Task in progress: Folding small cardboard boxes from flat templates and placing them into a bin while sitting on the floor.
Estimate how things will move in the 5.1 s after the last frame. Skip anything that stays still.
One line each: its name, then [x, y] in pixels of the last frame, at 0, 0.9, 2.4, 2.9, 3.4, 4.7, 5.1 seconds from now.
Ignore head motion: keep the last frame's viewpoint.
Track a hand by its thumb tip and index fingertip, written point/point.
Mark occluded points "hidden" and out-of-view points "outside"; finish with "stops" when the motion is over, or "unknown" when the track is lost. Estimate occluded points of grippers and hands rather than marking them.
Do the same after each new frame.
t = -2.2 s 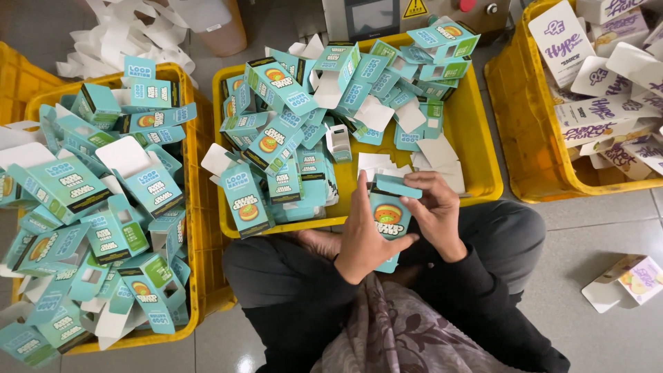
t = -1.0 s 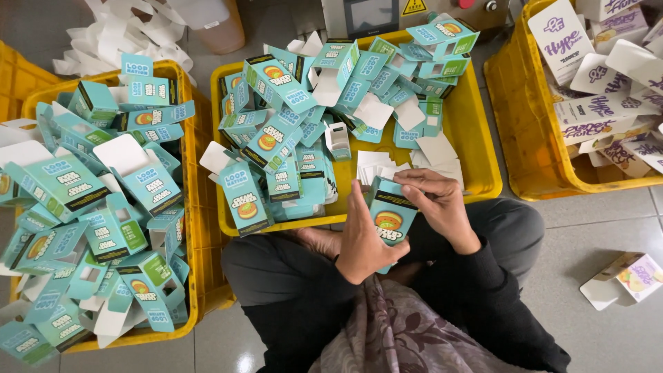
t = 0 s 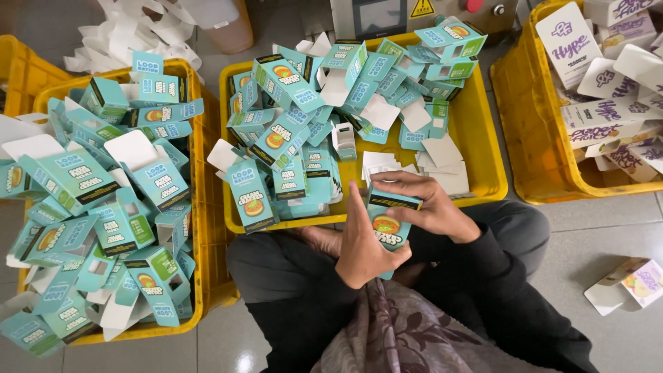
teal printed cardboard box: [390, 223] [344, 193] [347, 188] [353, 176] [355, 178] stops
white cardboard insert: hidden hidden [394, 178] [394, 175] [381, 180] [359, 183] hidden
left hand: [403, 246]/[351, 181] [339, 181]/[326, 171] [336, 173]/[364, 175] [342, 171]/[357, 174] [345, 170]/[352, 180] stops
right hand: [385, 214]/[373, 186] [402, 171]/[399, 154] [396, 185]/[400, 187] [393, 183]/[400, 168] [389, 190]/[379, 172] [366, 186]/[359, 182] [365, 183]/[364, 184]

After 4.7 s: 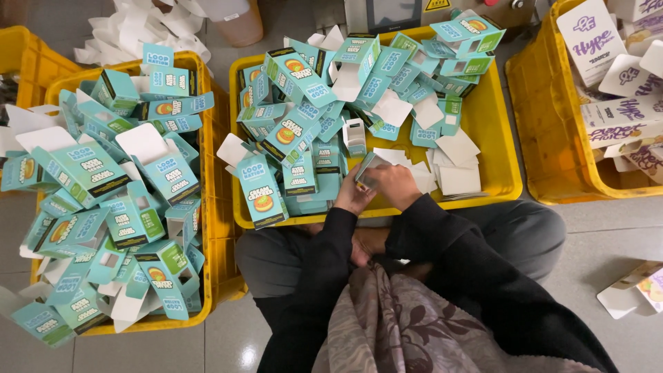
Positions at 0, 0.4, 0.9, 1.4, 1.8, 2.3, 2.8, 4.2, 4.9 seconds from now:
teal printed cardboard box: [367, 172] [367, 172] [366, 171] [401, 170] [382, 165] [229, 124] [256, 122] [262, 131] [262, 131]
left hand: [358, 163]/[363, 170] [359, 161]/[366, 171] [355, 165]/[364, 169] [401, 183]/[376, 166] [388, 176]/[366, 154] [250, 137]/[213, 136] [267, 126]/[240, 126] [390, 192]/[378, 185] [390, 193]/[378, 187]
right hand: [376, 179]/[369, 175] [375, 176]/[373, 177] [355, 197]/[360, 168] [417, 166]/[412, 169] [440, 157]/[438, 145] [407, 171]/[413, 154] [437, 163]/[450, 152] [435, 160]/[452, 148] [436, 135]/[435, 136]

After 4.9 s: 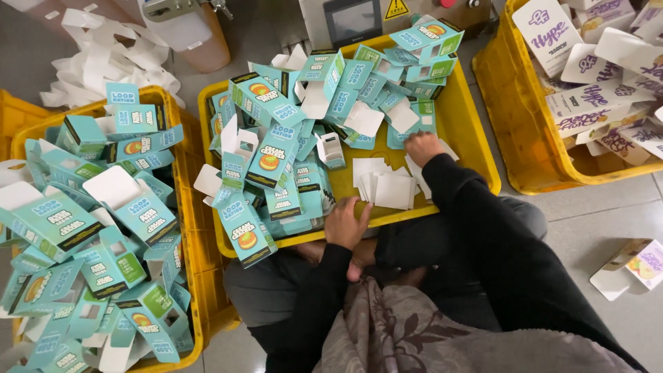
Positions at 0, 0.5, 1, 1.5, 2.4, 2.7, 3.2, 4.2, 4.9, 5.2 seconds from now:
teal printed cardboard box: [418, 118] [422, 127] [422, 123] [383, 162] [350, 186] [350, 184] [381, 202] [383, 233] [371, 217] [381, 215]
left hand: [371, 206]/[359, 201] [372, 205]/[360, 200] [373, 206]/[360, 199] [390, 200]/[353, 178] [364, 185]/[350, 193] [358, 191]/[355, 197] [369, 202]/[359, 184] [379, 226]/[365, 200] [393, 236]/[341, 183] [395, 241]/[360, 185]
right hand: [411, 142]/[411, 144] [419, 144]/[425, 149] [436, 125]/[442, 129] [431, 166]/[431, 159] [408, 206]/[401, 192] [385, 223]/[397, 186] [388, 215]/[385, 198] [391, 207]/[390, 204] [380, 204]/[380, 188] [392, 190]/[385, 184]

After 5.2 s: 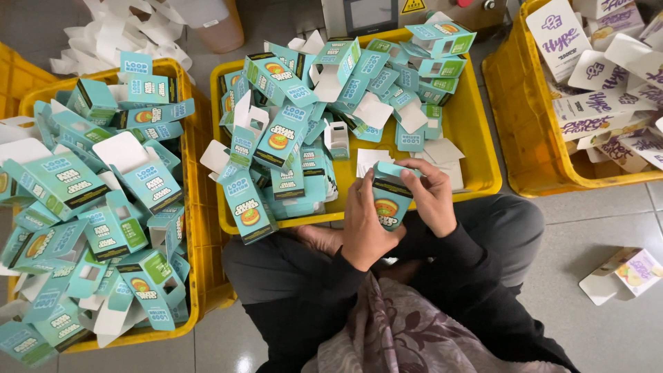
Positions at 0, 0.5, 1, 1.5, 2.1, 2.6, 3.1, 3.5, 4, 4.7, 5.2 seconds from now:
teal printed cardboard box: [390, 199] [389, 200] [388, 201] [383, 202] [345, 178] [346, 179] [343, 179] [342, 179] [341, 180] [353, 176] [351, 178]
white cardboard insert: hidden hidden hidden hidden hidden hidden [397, 174] [393, 166] [396, 169] [401, 149] [354, 175]
left hand: [402, 224]/[373, 165] [399, 226]/[370, 168] [399, 225]/[371, 167] [398, 225]/[364, 165] [330, 154]/[361, 161] [333, 156]/[363, 164] [331, 156]/[358, 163] [328, 155]/[357, 164] [330, 155]/[355, 165] [341, 163]/[353, 173] [343, 165]/[352, 174]
right hand: [403, 174]/[398, 167] [399, 180]/[394, 170] [387, 187]/[382, 169] [375, 193]/[369, 174] [412, 175]/[406, 161] [419, 182]/[383, 177] [415, 190]/[391, 162] [394, 177]/[394, 148] [393, 172]/[395, 171] [400, 160]/[401, 141] [365, 178]/[353, 175]

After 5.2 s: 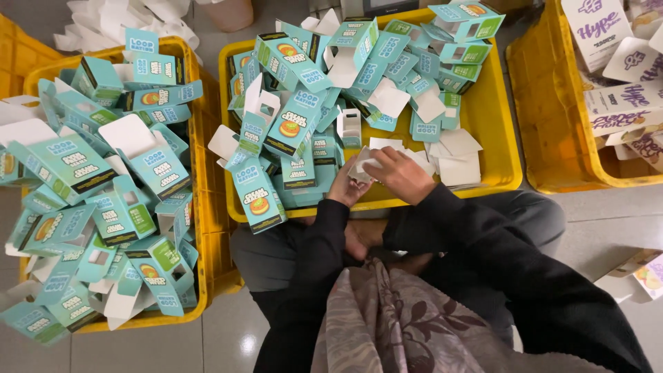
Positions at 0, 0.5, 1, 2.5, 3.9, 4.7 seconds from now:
teal printed cardboard box: [362, 168] [360, 170] [365, 171] [363, 169] [201, 35] [228, 62]
left hand: [354, 155]/[363, 164] [355, 154]/[363, 165] [359, 153]/[365, 165] [357, 155]/[362, 161] [215, 56]/[185, 18] [202, 0]/[200, 6]
right hand: [377, 169]/[365, 166] [372, 169]/[366, 169] [380, 178]/[368, 178] [358, 184]/[364, 190] [416, 204]/[404, 193] [416, 198]/[410, 190]

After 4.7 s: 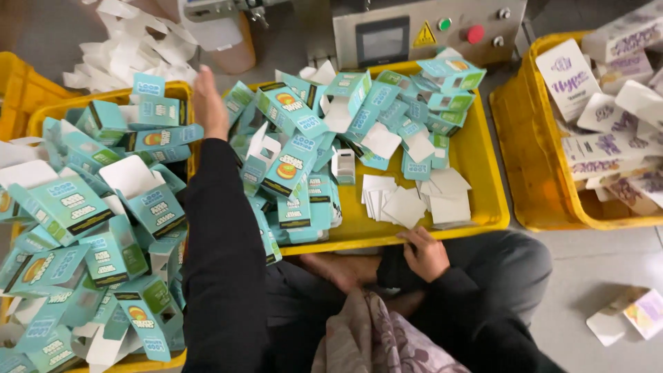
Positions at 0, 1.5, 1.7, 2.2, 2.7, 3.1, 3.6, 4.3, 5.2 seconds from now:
white cardboard insert: [405, 206] [370, 199] [370, 205] [350, 204] [370, 211] [361, 214] [365, 211] [366, 215] [369, 219]
left hand: [206, 67]/[204, 69] [358, 203]/[348, 196] [360, 204]/[360, 201] [356, 198]/[355, 205] [378, 206]/[363, 200] [369, 219]/[359, 210] [372, 218]/[355, 205] [378, 222]/[369, 207] [378, 224]/[375, 216]
right hand: [406, 247]/[400, 239] [383, 201]/[380, 199] [373, 208]/[373, 205] [400, 194]/[402, 187] [367, 225]/[370, 205] [395, 203]/[392, 191] [398, 197]/[406, 180] [427, 161]/[441, 157] [418, 151]/[429, 156]

